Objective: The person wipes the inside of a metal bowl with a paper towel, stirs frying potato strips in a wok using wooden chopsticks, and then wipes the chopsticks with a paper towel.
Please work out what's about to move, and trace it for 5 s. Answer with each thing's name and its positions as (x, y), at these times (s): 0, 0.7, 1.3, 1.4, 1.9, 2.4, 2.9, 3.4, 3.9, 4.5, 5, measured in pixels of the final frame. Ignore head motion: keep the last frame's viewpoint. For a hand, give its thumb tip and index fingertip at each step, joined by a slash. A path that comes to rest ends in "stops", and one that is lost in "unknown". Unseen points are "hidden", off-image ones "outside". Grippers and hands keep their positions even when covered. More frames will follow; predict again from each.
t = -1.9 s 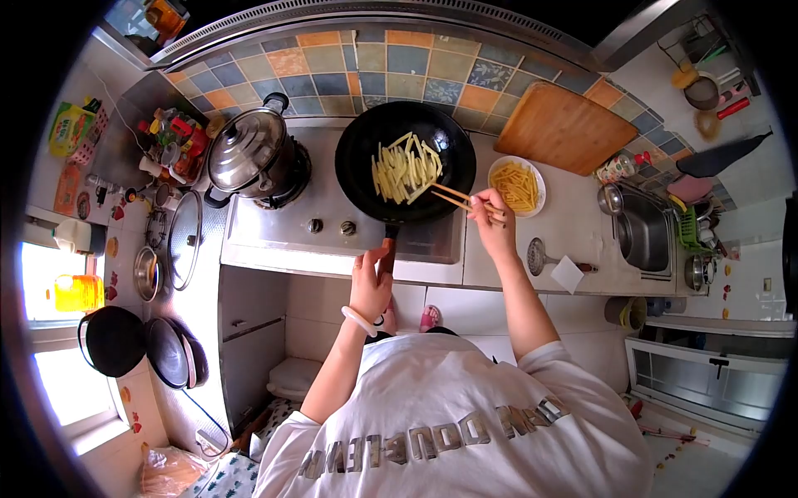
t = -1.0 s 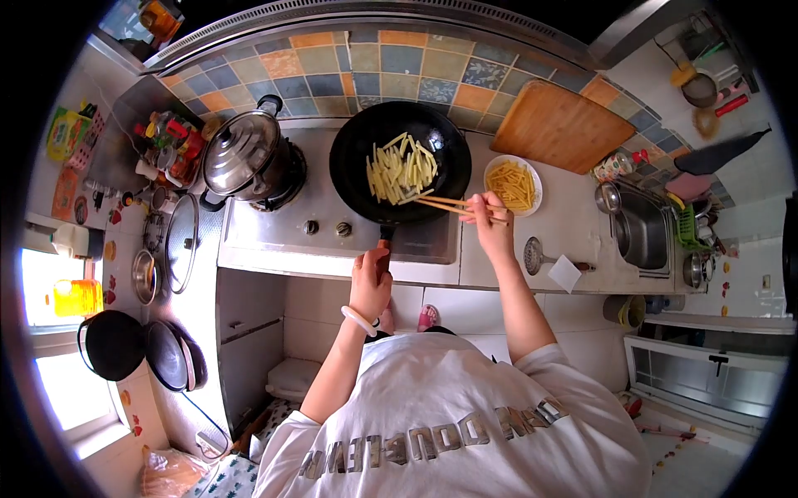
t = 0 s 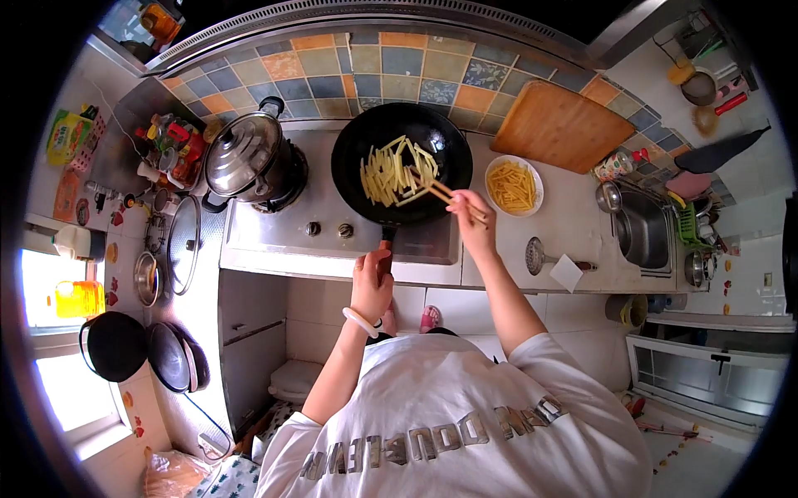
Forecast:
pair of wooden chopsticks: (458, 202) (455, 195) (451, 195) (455, 194) (456, 190) (459, 189) (449, 176) (431, 163) (448, 158) (436, 161) (452, 157)
left hand: (383, 275)/(386, 254) (379, 274)/(382, 253) (377, 275)/(379, 255) (376, 275)/(378, 254) (372, 276)/(374, 253) (370, 275)/(372, 251) (370, 273)/(371, 251) stops
right hand: (457, 197)/(454, 197) (456, 190)/(454, 191) (454, 192)/(452, 195) (463, 192)/(460, 193) (458, 184)/(454, 187) (466, 183)/(462, 188) (447, 169)/(445, 170) (432, 154)/(438, 163) (462, 151)/(457, 155) (444, 152)/(442, 159) (459, 151)/(457, 154)

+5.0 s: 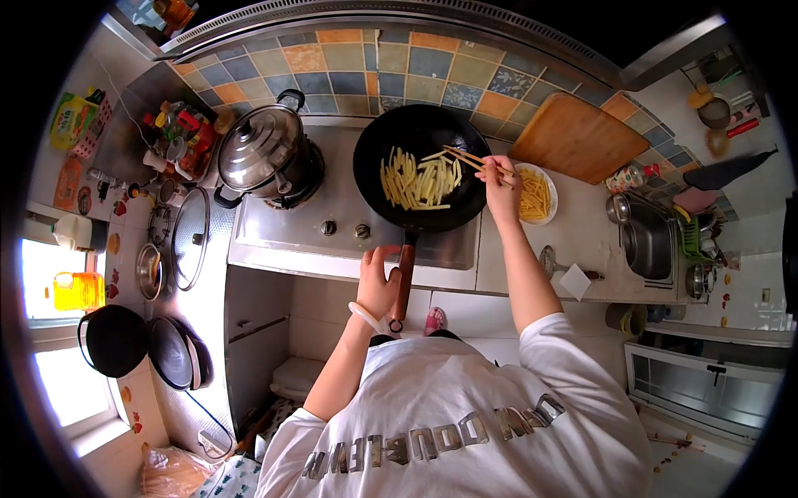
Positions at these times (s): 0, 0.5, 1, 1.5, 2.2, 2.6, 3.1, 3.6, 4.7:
pair of wooden chopsticks: (480, 164) (473, 172) (455, 205) (448, 212) (478, 217) (466, 217) (485, 213) (479, 213) (517, 252)
left hand: (393, 272)/(394, 250) (395, 272)/(397, 251) (398, 273)/(404, 251) (399, 275)/(404, 251) (402, 275)/(410, 255) (404, 275)/(412, 255) (405, 274)/(413, 254) (409, 276)/(417, 255) (469, 293)/(476, 270)
right hand: (488, 159)/(484, 162) (482, 167)/(477, 169) (465, 198)/(459, 201) (457, 209)/(451, 207) (480, 214)/(476, 210) (472, 220)/(469, 216) (490, 218)/(489, 212) (496, 217)/(487, 214) (529, 259)/(524, 253)

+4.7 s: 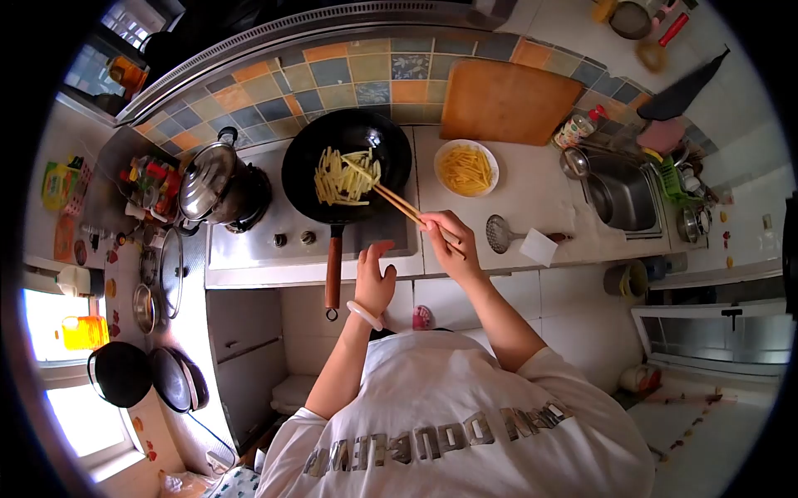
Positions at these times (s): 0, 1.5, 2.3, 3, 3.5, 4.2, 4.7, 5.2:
pair of wooden chopsticks: (415, 218) (503, 242) (593, 267) (613, 231) (611, 233) (604, 232) (606, 233) (621, 234)
white paper towel: (539, 247) (539, 247) (540, 247) (612, 235) (603, 196) (593, 191) (591, 195) (615, 196)
left hand: (389, 270)/(390, 246) (482, 271)/(490, 255) (527, 254)/(514, 243) (610, 240)/(612, 239) (592, 186)/(597, 186) (582, 177)/(586, 184) (586, 187)/(587, 179) (617, 200)/(613, 197)
right hand: (429, 223)/(424, 218) (536, 264)/(528, 265) (613, 286)/(609, 285) (629, 255)/(621, 246) (630, 260)/(621, 253) (620, 254)/(610, 250) (624, 259)/(618, 256) (630, 259)/(625, 256)

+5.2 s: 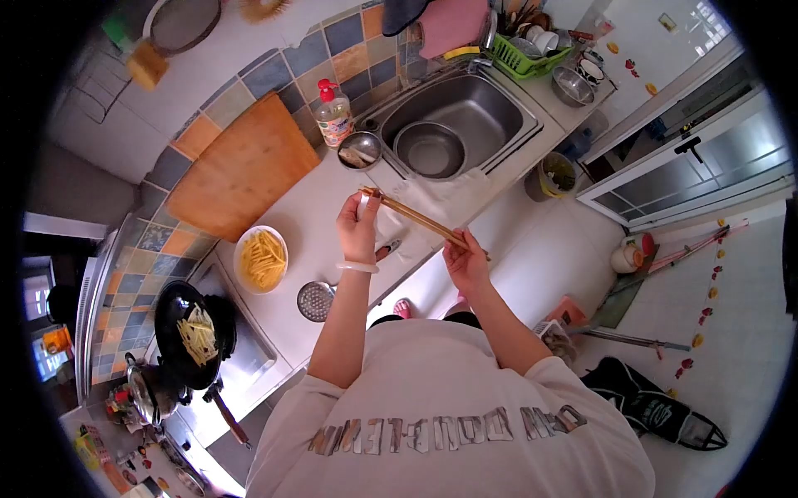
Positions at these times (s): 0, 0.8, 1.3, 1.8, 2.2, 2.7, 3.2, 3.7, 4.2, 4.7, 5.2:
pair of wooden chopsticks: (424, 222) (488, 179) (489, 152) (516, 120) (557, 108) (591, 105) (586, 99) (585, 96) (582, 77) (602, 102) (628, 121)
white paper towel: (364, 200) hidden hidden hidden hidden hidden hidden hidden hidden hidden (628, 103)
left hand: (375, 199)/(374, 194) (495, 172)/(496, 180) (493, 156)/(491, 167) (520, 125)/(514, 132) (563, 110)/(557, 116) (597, 106)/(591, 110) (593, 100)/(587, 104) (591, 96)/(585, 100) (590, 70)/(587, 77) (607, 95)/(605, 93) (627, 113)/(629, 108)
right hand: (469, 230)/(458, 233) (515, 147)/(509, 140) (504, 115)/(499, 107) (538, 102)/(536, 100) (580, 103)/(578, 103) (609, 106)/(607, 109) (604, 104)/(604, 108) (605, 101)/(602, 100) (583, 93)/(581, 83) (594, 105)/(590, 105) (621, 117)/(619, 118)

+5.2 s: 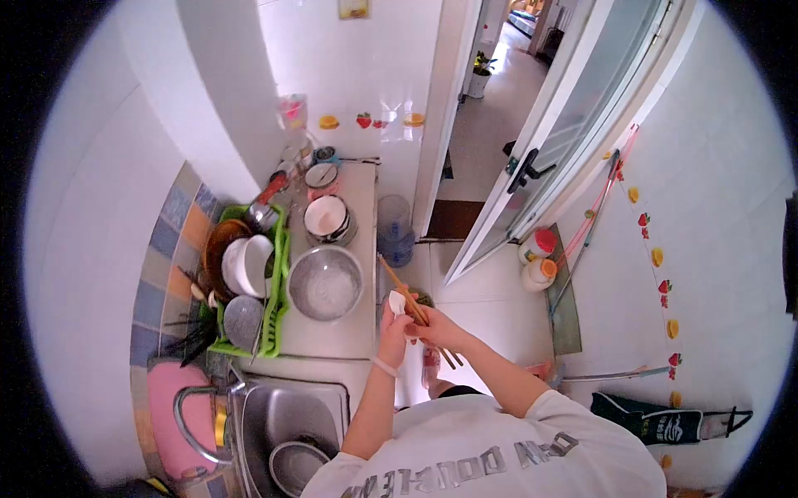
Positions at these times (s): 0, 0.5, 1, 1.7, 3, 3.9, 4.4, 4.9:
pair of wooden chopsticks: (419, 312) (460, 238) (446, 223) (426, 227) (429, 232) (430, 230) (422, 230) (419, 248)
white paper towel: (397, 303) (436, 240) (417, 222) (398, 214) (400, 218) (400, 214) (380, 219) (380, 253)
left hand: (408, 317)/(405, 287) (435, 234)/(433, 219) (414, 217)/(412, 202) (398, 206)/(393, 192) (397, 205)/(395, 199) (395, 199)/(394, 195) (383, 206)/(384, 202) (378, 242)/(374, 239)
right hand: (405, 328)/(404, 320) (443, 248)/(453, 254) (438, 223)/(438, 240) (423, 235)/(422, 256) (427, 236)/(424, 258) (425, 234)/(423, 256) (421, 239)/(423, 256) (423, 258)/(427, 267)

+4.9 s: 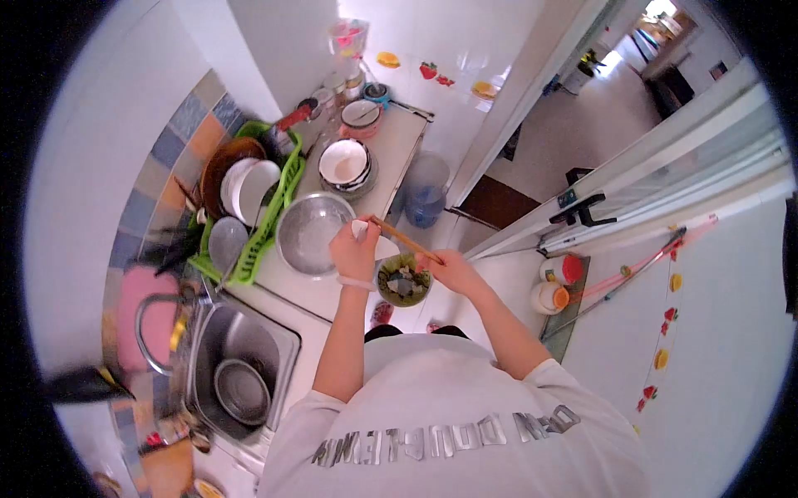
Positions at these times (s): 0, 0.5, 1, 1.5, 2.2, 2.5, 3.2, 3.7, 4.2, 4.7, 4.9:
pair of wooden chopsticks: (418, 248) (457, 298) (479, 294) (460, 293) (442, 295) (438, 298) (430, 307) (432, 317) (439, 307) (445, 308) (447, 307)
white paper towel: (370, 238) (414, 305) (418, 312) (391, 292) (366, 296) (365, 298) (354, 305) (355, 310) (361, 304) (371, 300) (372, 297)
left hand: (373, 224)/(370, 219) (410, 291)/(408, 286) (411, 292)/(412, 286) (409, 282)/(410, 274) (387, 288)/(389, 278) (378, 292)/(381, 281) (373, 300)/(378, 292) (380, 304)/(382, 292) (382, 297)/(386, 288) (392, 289)/(396, 280) (392, 288)/(396, 280)
right hand: (418, 260)/(420, 267) (457, 305)/(462, 318) (471, 307)/(471, 312) (468, 298)/(464, 311) (446, 295)/(443, 298) (442, 299)/(440, 295) (436, 306)/(438, 311) (438, 305)/(441, 319) (443, 304)/(444, 307) (451, 297)/(450, 316) (450, 298)/(453, 322)

